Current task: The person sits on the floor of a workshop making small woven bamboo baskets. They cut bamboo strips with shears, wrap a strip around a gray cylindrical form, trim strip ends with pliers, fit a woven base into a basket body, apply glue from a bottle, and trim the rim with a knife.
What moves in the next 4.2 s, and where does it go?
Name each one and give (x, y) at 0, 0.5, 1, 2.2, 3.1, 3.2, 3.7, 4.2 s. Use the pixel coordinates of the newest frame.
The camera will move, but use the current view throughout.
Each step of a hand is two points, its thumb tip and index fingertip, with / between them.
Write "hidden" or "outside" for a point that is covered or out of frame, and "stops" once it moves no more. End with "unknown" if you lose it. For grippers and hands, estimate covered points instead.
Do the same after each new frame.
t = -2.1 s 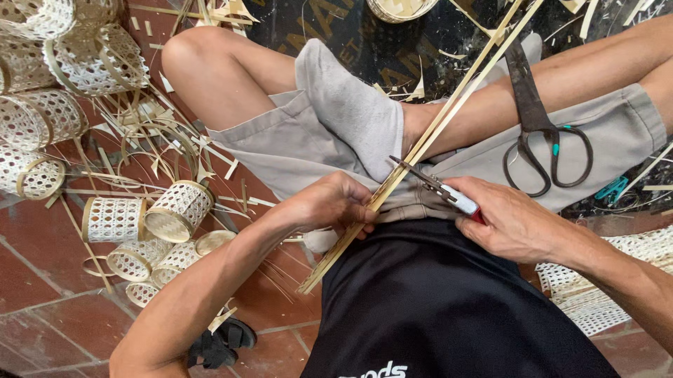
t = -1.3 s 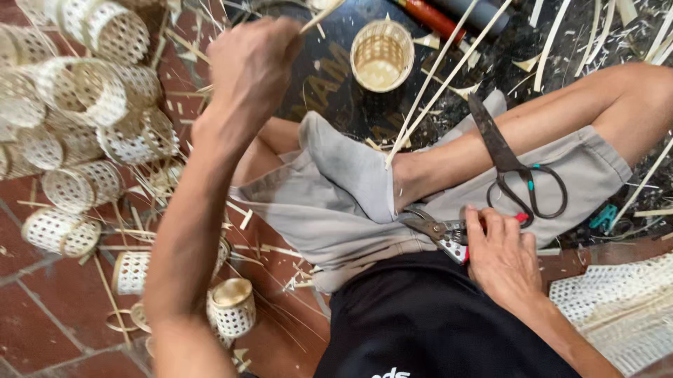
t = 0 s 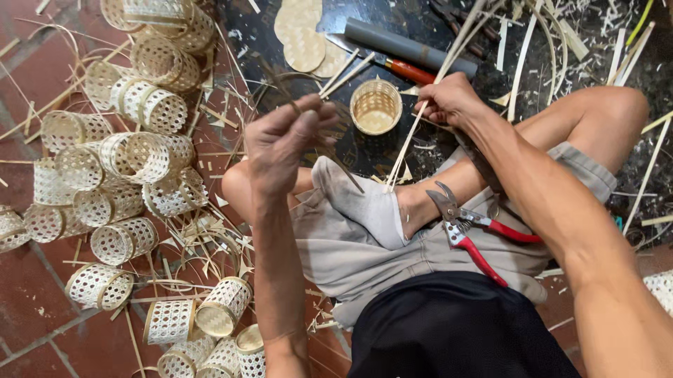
bamboo measuring strip: (310, 124) (425, 84) (432, 87) (426, 87) (437, 65) (430, 59) (426, 46) (445, 43)
pair of long bamboo strips: (433, 89) (502, 58) (459, 42) (435, 51) (453, 55) (441, 51) (433, 40) (451, 37)
left hand: (310, 111)/(317, 92) (429, 89)/(433, 62) (438, 99)/(444, 79) (438, 102)/(440, 93) (434, 117)/(439, 103) (433, 116)/(438, 104) (435, 120)/(443, 100) (435, 120)/(444, 107)
right hand: (415, 87)/(415, 96) (481, 79)/(476, 77) (433, 115)/(432, 106) (431, 121)/(426, 115) (419, 133)/(414, 126) (418, 133)/(416, 128) (413, 144)/(413, 135) (411, 142)/(413, 134)

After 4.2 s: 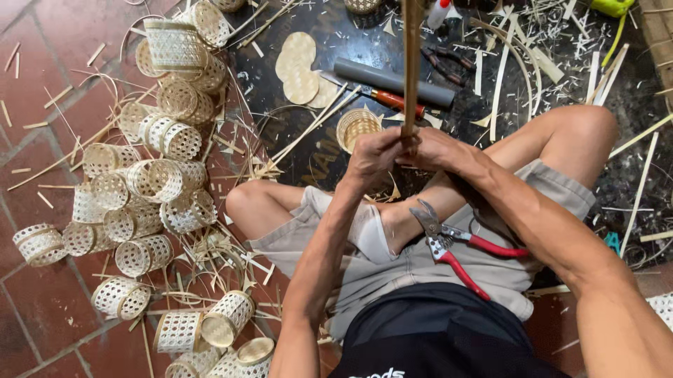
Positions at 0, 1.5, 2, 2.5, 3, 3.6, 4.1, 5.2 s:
red-handled pruning shears: (444, 239) (466, 252) (405, 245) (397, 260) (403, 256) (421, 252) (461, 257) (467, 260)
bamboo measuring strip: (410, 73) (311, 244) (319, 302) (332, 317) (339, 317) (341, 308) (266, 168) hidden
pair of long bamboo strips: (411, 68) (366, 182) (346, 239) (355, 259) (359, 259) (349, 281) (272, 161) (286, 136)
short bamboo offcuts: hidden hidden hidden hidden hidden hidden (356, 186) (362, 88)
left hand: (405, 141)/(412, 128) (337, 233)/(335, 236) (338, 275)/(336, 286) (350, 289)/(352, 295) (355, 291)/(357, 298) (356, 286)/(360, 293) (255, 183)/(258, 193) (227, 158)/(238, 151)
right hand: (390, 161)/(392, 154) (453, 272)/(454, 236) (408, 270)/(389, 237) (402, 279)/(386, 256) (410, 275)/(391, 249) (412, 273)/(421, 261) (462, 289)/(469, 238) (394, 88)/(392, 81)

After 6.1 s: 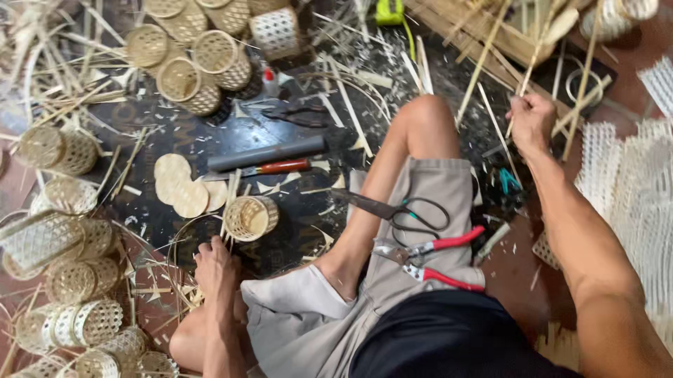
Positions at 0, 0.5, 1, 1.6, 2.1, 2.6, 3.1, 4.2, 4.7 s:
gray plastic pipe: (267, 153) (267, 153) (267, 153) (267, 153) (266, 124) (190, 97) (271, 198) (353, 224) (303, 222)
pair of cut bamboo strips: (229, 205) (225, 194) (186, 181) (342, 77) (350, 68) (339, 70) (339, 70) hidden hidden
pair of long bamboo strips: (231, 205) (226, 197) (189, 179) (342, 78) (350, 69) hidden hidden hidden hidden
thin bamboo strip: hidden hidden hidden hidden hidden (365, 53) (316, 148) (292, 206) (250, 268)
left hand: (234, 255)/(219, 241) (221, 224)/(220, 223) (186, 208)/(186, 203) (266, 144)/(256, 128) (273, 106)/(274, 103) (221, 145)/(190, 121) (264, 239)/(259, 204) (302, 289)/(329, 264) (280, 252)/(285, 224)
right hand: (507, 97)/(504, 104) (502, 110)/(502, 106) (421, 106)/(421, 89) (348, 31)/(350, 41) (341, 39)/(342, 39) (365, 24)/(364, 30) (395, 75)/(380, 80) (293, 143)/(293, 157) (283, 303)/(261, 294)

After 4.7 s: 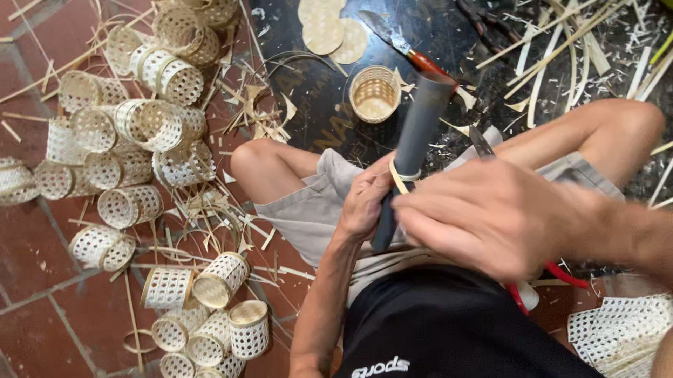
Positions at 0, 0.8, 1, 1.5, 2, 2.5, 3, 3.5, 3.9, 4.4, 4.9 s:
gray plastic pipe: (410, 158) (501, 264) (424, 151) (459, 193) (376, 164) (369, 172) (382, 158) (442, 133) (466, 174) (497, 208) (445, 156)
thin bamboo strip: (400, 176) (456, 259) (423, 155) (434, 209) (421, 180) (450, 49) stops
thin bamboo strip: hidden hidden hidden hidden hidden hidden (547, 40) (538, 187) (521, 214) (447, 192) (467, 190)
left hand: (391, 172)/(406, 149) (444, 250)/(459, 237) (414, 177)/(418, 143) (425, 210)/(434, 218) (365, 170)/(396, 169) (354, 166)/(384, 159) (374, 153)/(391, 145) (423, 149)/(444, 166) (418, 195)/(453, 208) (443, 214)/(450, 213) (411, 170)/(434, 186)
right hand: (426, 235)/(420, 214) (454, 229)/(457, 222) (434, 177)/(435, 164) (449, 219)/(459, 172) (431, 187)/(434, 156) (472, 32)/(476, 28) (549, 25)/(546, 31) (584, 194)/(567, 187) (623, 173)/(601, 182) (412, 182)/(420, 174) (539, 208)/(519, 204)

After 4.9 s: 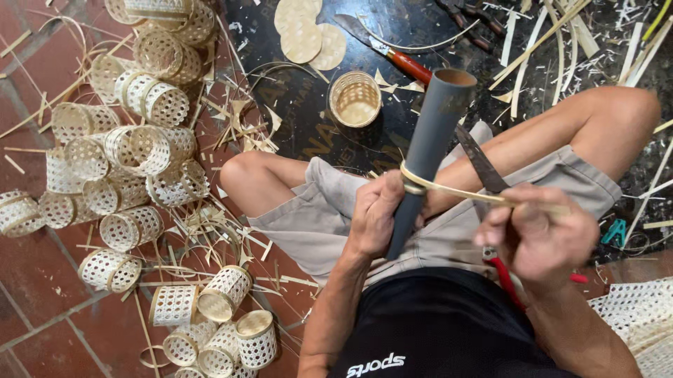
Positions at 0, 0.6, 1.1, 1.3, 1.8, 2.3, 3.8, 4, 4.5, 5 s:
gray plastic pipe: (426, 158) (358, 214) (365, 178) (353, 182) (371, 172) (363, 162) (364, 165) (394, 145) (402, 145) (413, 173)
thin bamboo strip: (452, 190) (372, 202) (348, 179) (339, 172) (360, 183) (449, 132) (440, 22) stops
thin bamboo strip: hidden hidden hidden hidden hidden hidden (577, 33) (480, 127) (521, 198) (462, 207)
left hand: (392, 176)/(419, 189) (386, 216)/(359, 206) (354, 197)/(346, 203) (341, 184)/(346, 205) (351, 188)/(355, 194) (336, 161)/(369, 172) (353, 159)/(375, 164) (379, 164)/(396, 150) (374, 169)/(402, 176) (376, 208)/(408, 200)
right hand: (521, 207)/(502, 203) (388, 172)/(392, 179) (383, 174)/(385, 165) (368, 168)/(368, 158) (363, 152)/(368, 137) (418, 141)/(414, 136) (576, 27)/(573, 33) (525, 110)/(523, 108) (496, 195)/(491, 194) (520, 133)/(512, 140)

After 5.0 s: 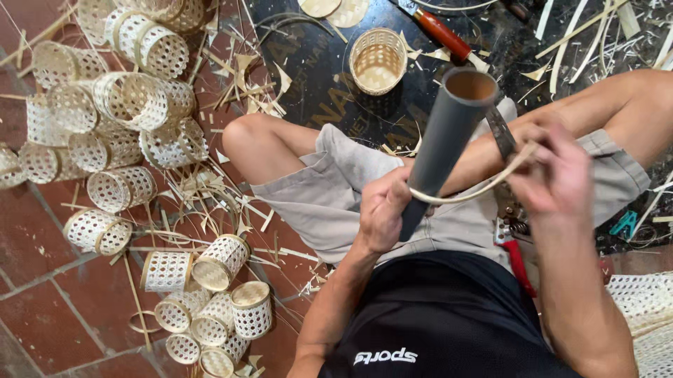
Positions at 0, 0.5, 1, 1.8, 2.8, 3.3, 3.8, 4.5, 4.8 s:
gray plastic pipe: (442, 149) (453, 196) (383, 112) (368, 158) (377, 130) (352, 147) (352, 145) (422, 116) (427, 122)
thin bamboo strip: (478, 191) (401, 143) (363, 151) (366, 150) (379, 154) outside outside stops
thin bamboo strip: (584, 27) (584, 27) (584, 27) (584, 27) (584, 27) (584, 27) (612, 14) (556, 147) (543, 171)
left hand: (400, 184)/(430, 178) (395, 233)/(412, 205) (358, 146)/(381, 148) (376, 167)/(355, 153) (344, 154)/(357, 162) (334, 143)/(367, 146) (332, 142)/(366, 145) (406, 149)/(422, 134) (399, 145)/(421, 153)
right hand: (553, 117)/(544, 123) (365, 76)/(369, 84) (385, 219)/(389, 197) (379, 146)/(383, 150) (374, 148)/(385, 99) (439, 24)/(451, 33) (586, 12)/(590, 22) (515, 145)/(495, 137) (487, 156)/(472, 152)

